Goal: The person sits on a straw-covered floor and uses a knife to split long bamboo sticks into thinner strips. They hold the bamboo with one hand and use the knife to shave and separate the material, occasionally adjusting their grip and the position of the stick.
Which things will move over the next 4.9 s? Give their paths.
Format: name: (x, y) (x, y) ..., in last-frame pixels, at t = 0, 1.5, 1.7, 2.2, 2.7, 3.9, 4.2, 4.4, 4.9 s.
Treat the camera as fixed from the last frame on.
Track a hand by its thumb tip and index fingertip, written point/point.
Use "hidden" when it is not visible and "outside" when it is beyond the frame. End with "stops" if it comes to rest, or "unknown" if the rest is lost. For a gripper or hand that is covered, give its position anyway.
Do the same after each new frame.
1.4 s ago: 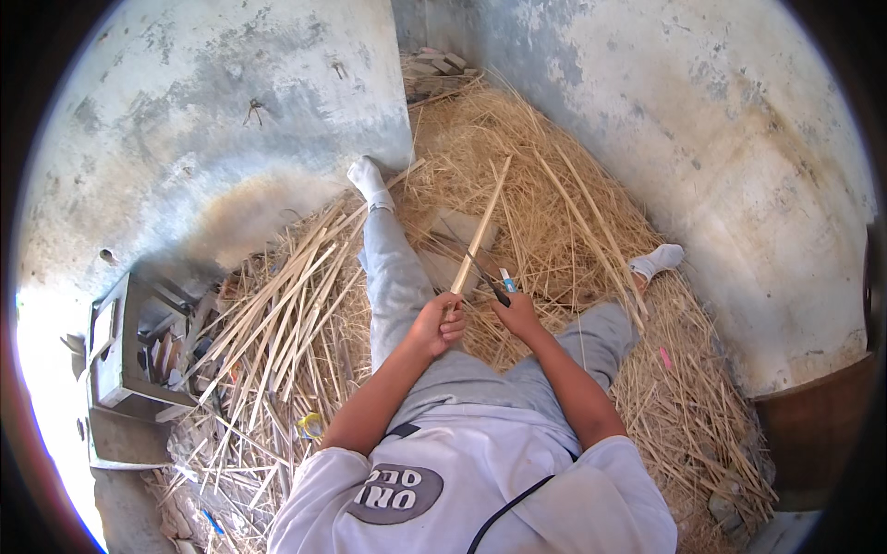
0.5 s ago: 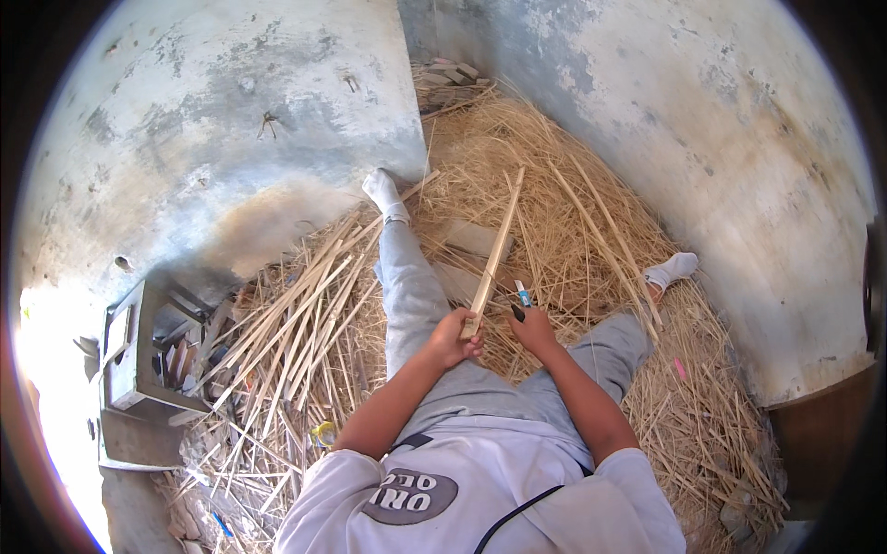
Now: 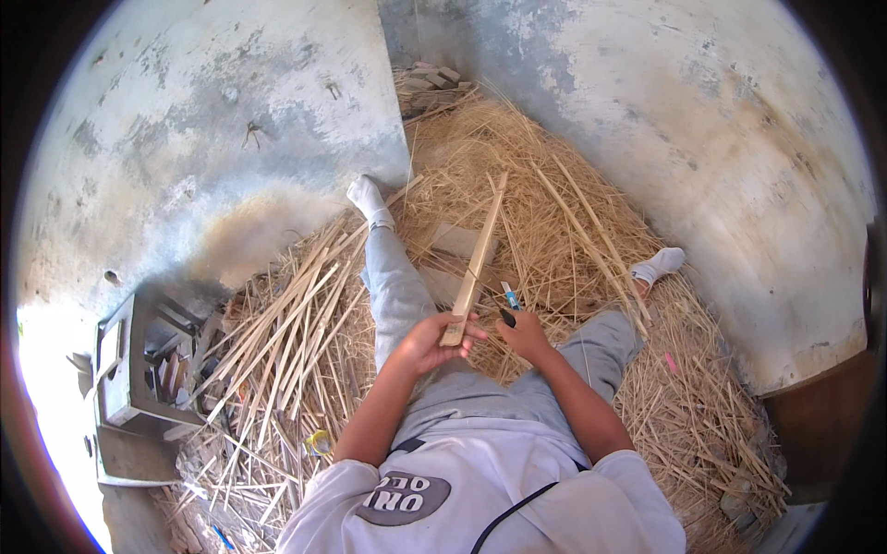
long flat bamboo stick: (478, 258) (466, 251) (478, 237) (458, 197) (475, 214) (466, 220) (460, 216) (429, 229) (420, 221)
large black-handled knife: (486, 291) (495, 262) (468, 271) (467, 223) (501, 220) (698, 248) (459, 258) (644, 180) (680, 170)
left hand: (455, 312)/(470, 312) (428, 300)/(438, 319) (432, 249)/(445, 258) (417, 151)/(399, 116) (420, 192)/(425, 137) (397, 258)/(426, 215) (383, 240)/(394, 197) (376, 233)/(310, 190) (366, 221)/(294, 186)
right hand: (495, 321)/(504, 326) (477, 333)/(483, 357) (474, 331)/(479, 347) (478, 286)/(489, 306) (490, 284)/(502, 303) (556, 277)/(537, 284) (481, 317)/(487, 327) (569, 260)/(557, 276) (619, 228)/(591, 249)

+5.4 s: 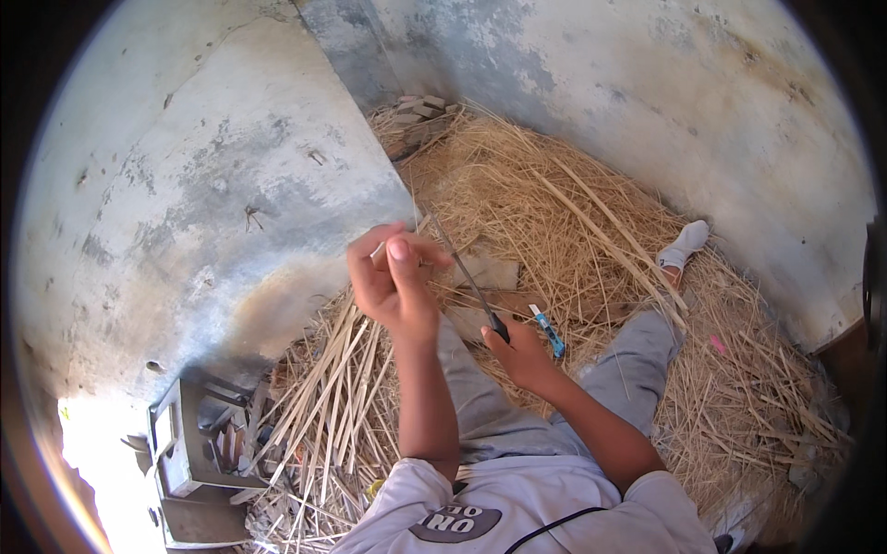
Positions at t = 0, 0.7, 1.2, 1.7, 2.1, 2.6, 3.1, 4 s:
long flat bamboo stick: (449, 256) (456, 257) (475, 263) (460, 291) (450, 313) (412, 356) (397, 370) (395, 365)
large black-handled knife: (471, 281) (471, 269) (488, 276) (464, 290) (467, 318) (474, 302) (446, 333) (468, 306)
left hand: (392, 244)/(397, 224) (408, 232)/(425, 267) (431, 242)/(444, 282) (396, 338)/(412, 360) (381, 384)/(394, 404) (247, 473)/(279, 482) (231, 455)/(255, 475) (229, 447)/(248, 469)
right hand: (486, 331)/(497, 343) (487, 332)/(502, 342) (491, 318)/(502, 329) (482, 334)/(494, 339) (486, 346)/(496, 345) (497, 342)/(509, 345) (480, 351)/(490, 348) (472, 337)/(476, 340)

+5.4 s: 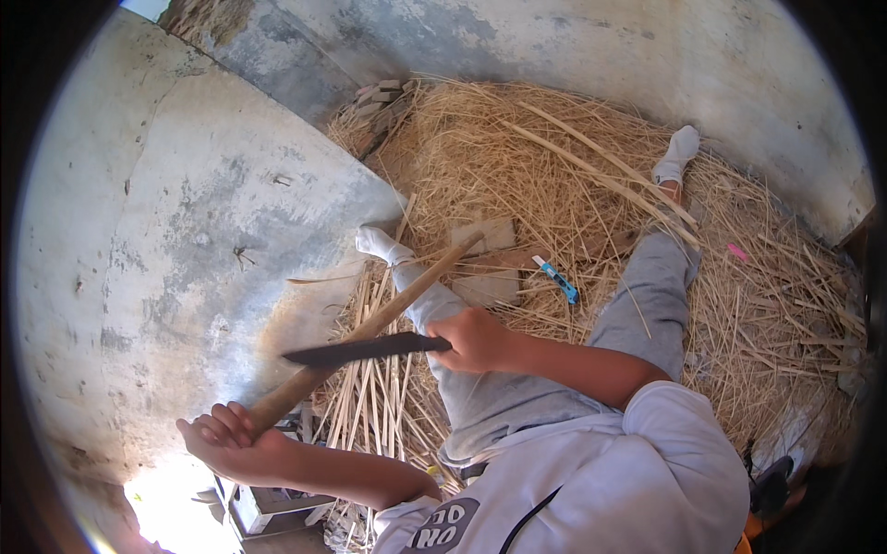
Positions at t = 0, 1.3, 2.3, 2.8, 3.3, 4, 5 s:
long flat bamboo stick: (363, 332) (381, 360) (370, 349) (361, 350) (378, 347) (389, 357) (384, 387)
large black-handled knife: (367, 349) (489, 280) (499, 282) (494, 278) (392, 361) (471, 266) (449, 281)
left hand: (175, 424)/(215, 449) (213, 479)/(254, 484) (204, 454)/(235, 469) (203, 449)/(231, 462) (211, 474)/(239, 484) (245, 498)/(266, 497) (306, 539)/(346, 523)
right hand: (438, 349)/(443, 340) (498, 316)/(507, 317) (534, 311)/(535, 306) (527, 309)/(530, 304) (463, 353)/(462, 342) (495, 284)/(502, 281) (489, 322)/(493, 322)

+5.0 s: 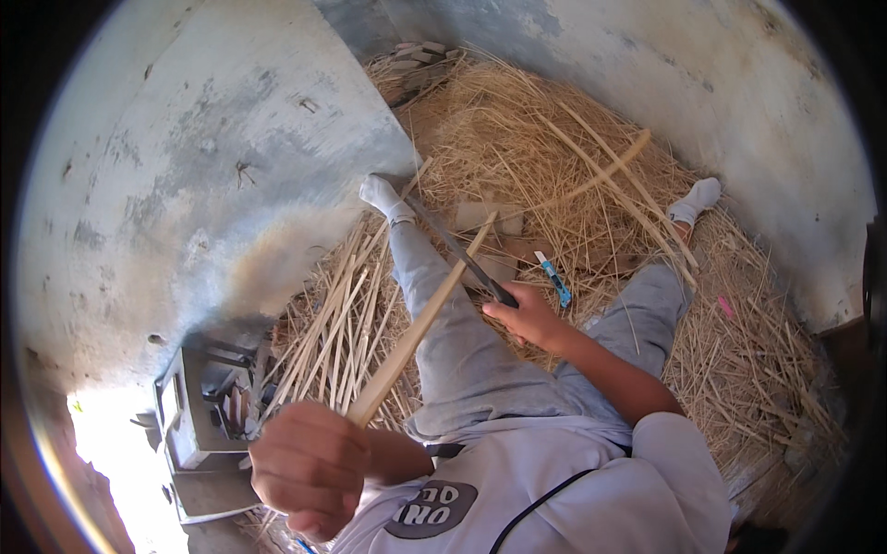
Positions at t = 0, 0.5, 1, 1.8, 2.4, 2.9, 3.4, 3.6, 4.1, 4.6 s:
long flat bamboo stick: (409, 342) (332, 315) (382, 273) (415, 233) (426, 153) (425, 145) (433, 155) (419, 152) (435, 157) (442, 150)
large black-handled knife: (459, 251) (454, 261) (468, 237) (757, 178) (517, 167) (472, 186) (629, 174) (451, 170) (464, 206) (466, 198)
left hand: (290, 515)/(332, 496) (161, 262)/(265, 304) (225, 106)/(331, 171) (361, 185)/(392, 217) (358, 73)/(387, 118) (374, 65)/(398, 107) (392, 66)/(415, 106) (393, 78)/(411, 116) (384, 97)/(406, 137) (393, 80)/(418, 127)
right hand: (490, 301)/(491, 303) (502, 335)/(509, 349) (515, 309)/(518, 319) (644, 211)/(640, 234) (491, 186)/(495, 197) (488, 197)/(488, 215) (545, 181)/(539, 196) (474, 222)/(490, 230) (465, 236)/(475, 250) (473, 239)/(483, 251)

